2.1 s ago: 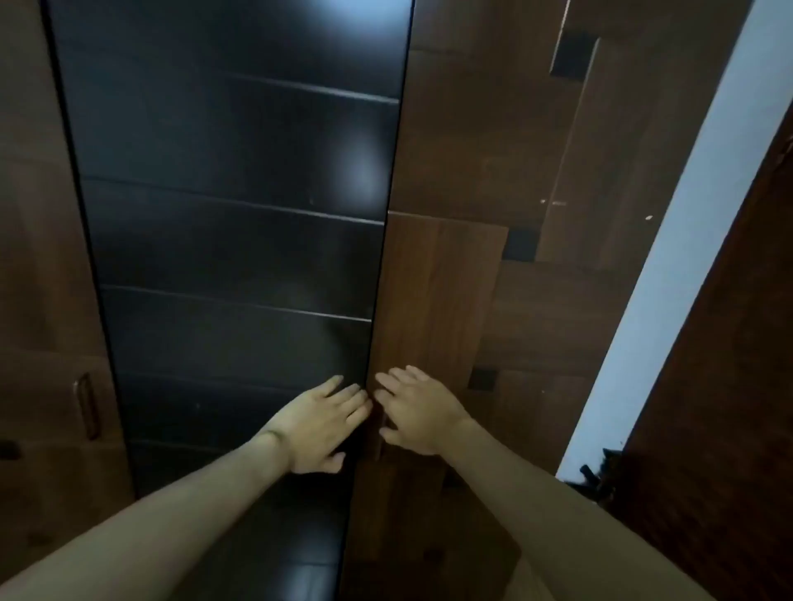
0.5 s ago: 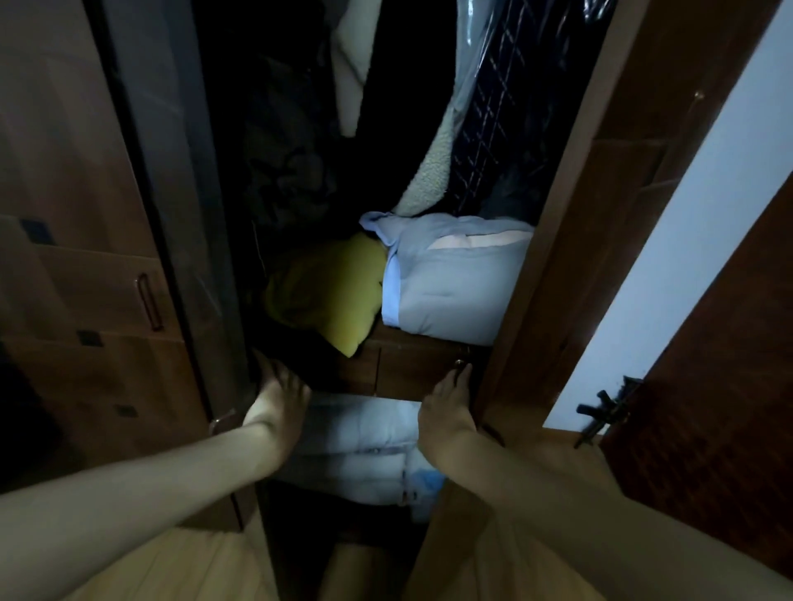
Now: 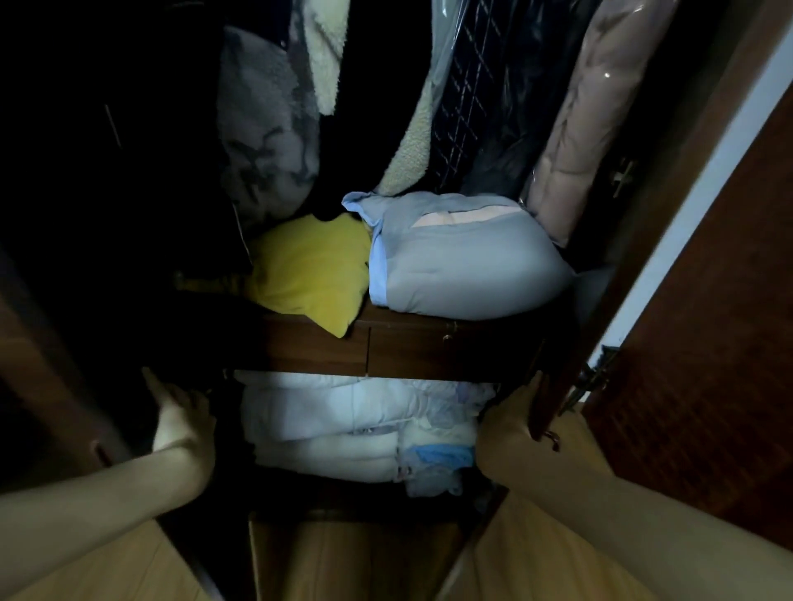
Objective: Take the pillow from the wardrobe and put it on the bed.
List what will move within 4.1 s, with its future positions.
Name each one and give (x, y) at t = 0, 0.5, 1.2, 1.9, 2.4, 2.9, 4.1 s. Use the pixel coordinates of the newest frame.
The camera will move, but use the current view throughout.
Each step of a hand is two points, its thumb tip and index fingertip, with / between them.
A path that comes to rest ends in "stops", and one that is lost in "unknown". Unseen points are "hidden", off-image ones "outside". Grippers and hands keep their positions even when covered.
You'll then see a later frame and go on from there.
brown wooden wardrobe door: (648, 200) (719, 202) (596, 142) stops
beige woven pillow with blue trim: (461, 257) (461, 257) (460, 234) (439, 229) (424, 240) (403, 225) (451, 313)

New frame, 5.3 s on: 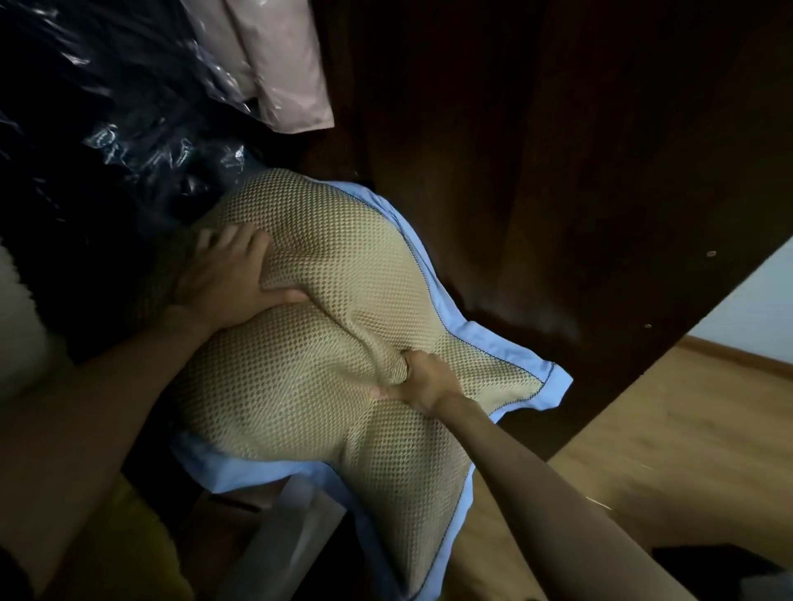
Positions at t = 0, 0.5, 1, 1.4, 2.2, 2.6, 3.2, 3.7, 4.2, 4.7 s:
beige woven pillow with blue trim: (341, 359) (461, 419) outside outside hidden hidden hidden hidden hidden hidden
left hand: (305, 293)/(263, 248) (459, 316)/(386, 298) outside outside unknown
right hand: (367, 394)/(394, 380) (529, 430)/(532, 388) outside unknown

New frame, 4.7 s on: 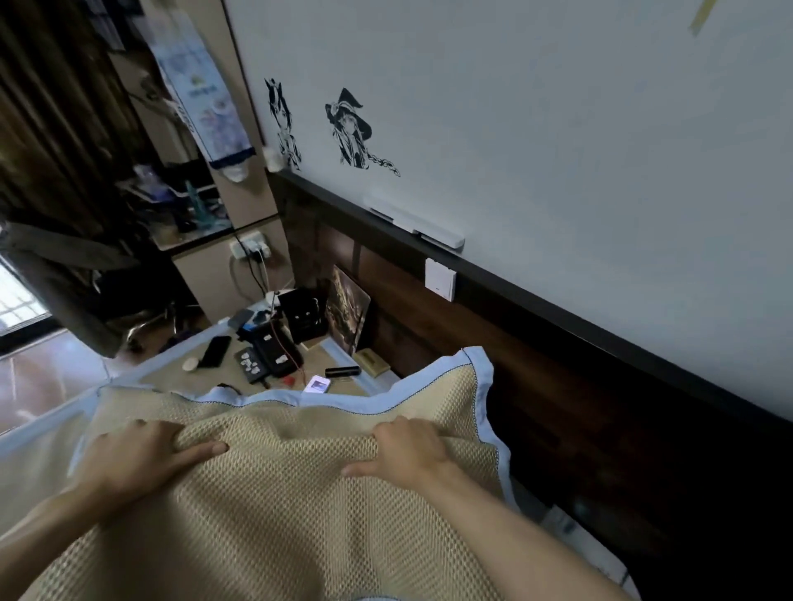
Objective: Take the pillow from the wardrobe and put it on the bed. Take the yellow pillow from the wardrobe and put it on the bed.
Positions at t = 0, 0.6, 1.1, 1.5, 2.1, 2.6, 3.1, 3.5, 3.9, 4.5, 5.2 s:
beige woven pillow with blue trim: (291, 496) (392, 439) (410, 452) (415, 461) (413, 467) (408, 460) (402, 451) (405, 465) stops
left hand: (221, 445)/(170, 459) (370, 370)/(350, 374) (422, 453)/(432, 434) (387, 395)/(388, 375) (388, 403)/(373, 373) (397, 389)/(398, 366) (401, 457)/(399, 434) (446, 557)/(459, 522) outside unknown
right hand: (339, 471)/(383, 451) (432, 434)/(440, 445) (419, 473)/(450, 465) (480, 473)/(507, 465) (490, 474)/(522, 471) (477, 458)/(506, 455) (447, 508)/(476, 500) outside unknown

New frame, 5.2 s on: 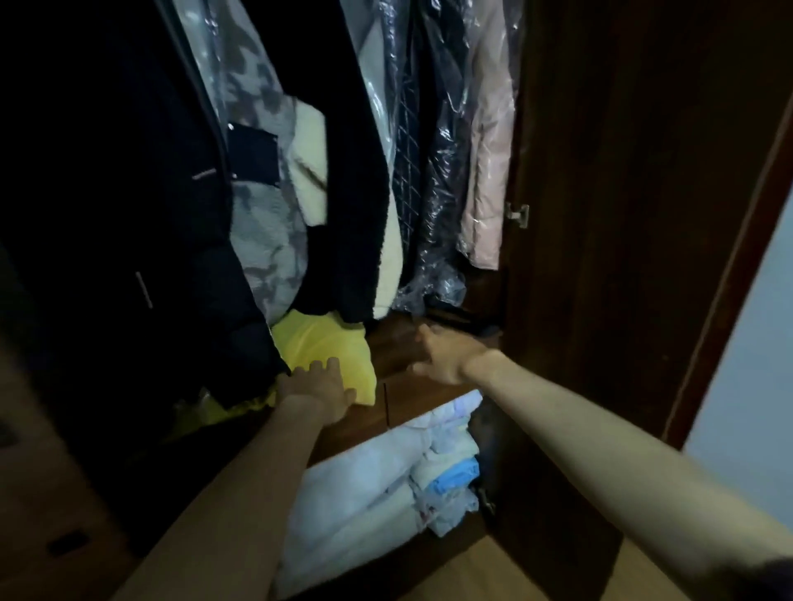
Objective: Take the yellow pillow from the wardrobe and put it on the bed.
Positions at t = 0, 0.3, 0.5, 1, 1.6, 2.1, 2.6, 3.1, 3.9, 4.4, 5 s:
yellow square pillow: (316, 357) (316, 357) (316, 357) (305, 364) (376, 369) (386, 380) (390, 403) (392, 580) hidden hidden hidden
left hand: (354, 384)/(331, 362) (343, 356)/(326, 329) (335, 356)/(318, 334) (298, 340)/(285, 323) (364, 362)/(314, 340) (373, 372)/(321, 358) (374, 410)/(325, 403) (389, 600)/outside unknown
right hand: (407, 366)/(419, 332) (373, 365)/(395, 344) (349, 377)/(364, 346) (310, 362)/(331, 341) (390, 361)/(393, 350) (387, 340)/(391, 322) (394, 361)/(402, 349) (379, 517)/(344, 476) unknown

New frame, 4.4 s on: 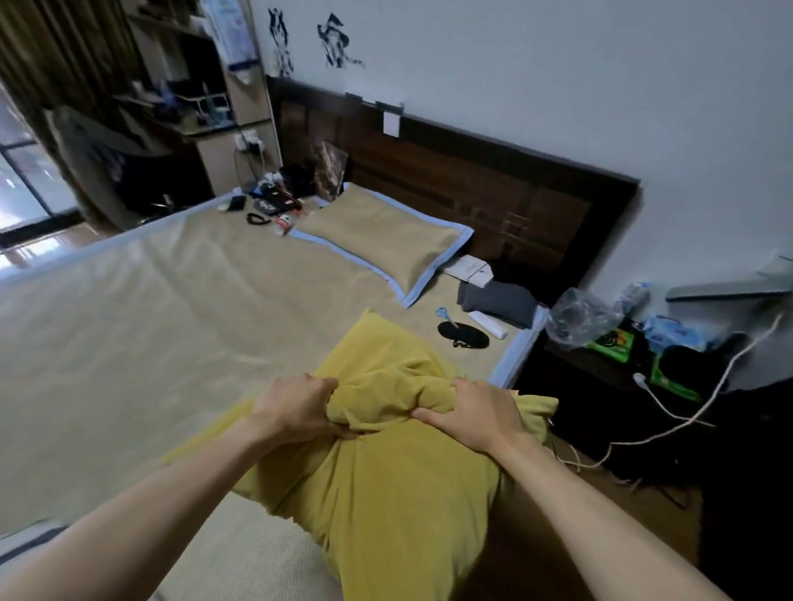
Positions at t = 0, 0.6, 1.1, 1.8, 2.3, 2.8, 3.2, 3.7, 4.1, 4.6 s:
yellow square pillow: (384, 459) (390, 351) (359, 247) (349, 187) (386, 149) (412, 158) (413, 166) (411, 157) (405, 157) (397, 153)
left hand: (360, 438)/(330, 398) (365, 325)/(351, 319) (343, 222)/(339, 225) (354, 172)/(345, 167) (364, 167)/(351, 167) (374, 180)/(366, 175) (367, 183)/(362, 178) (377, 169)/(375, 165) (382, 119)/(370, 124) (371, 120)/(371, 122)
right hand: (410, 415)/(448, 397) (408, 300)/(450, 303) (378, 210)/(408, 225) (364, 184)/(371, 200) (388, 119)/(393, 133) (405, 133)/(419, 134) (417, 141)/(425, 140) (420, 172)/(423, 168) (445, 143)/(460, 160) (442, 138)/(438, 147)

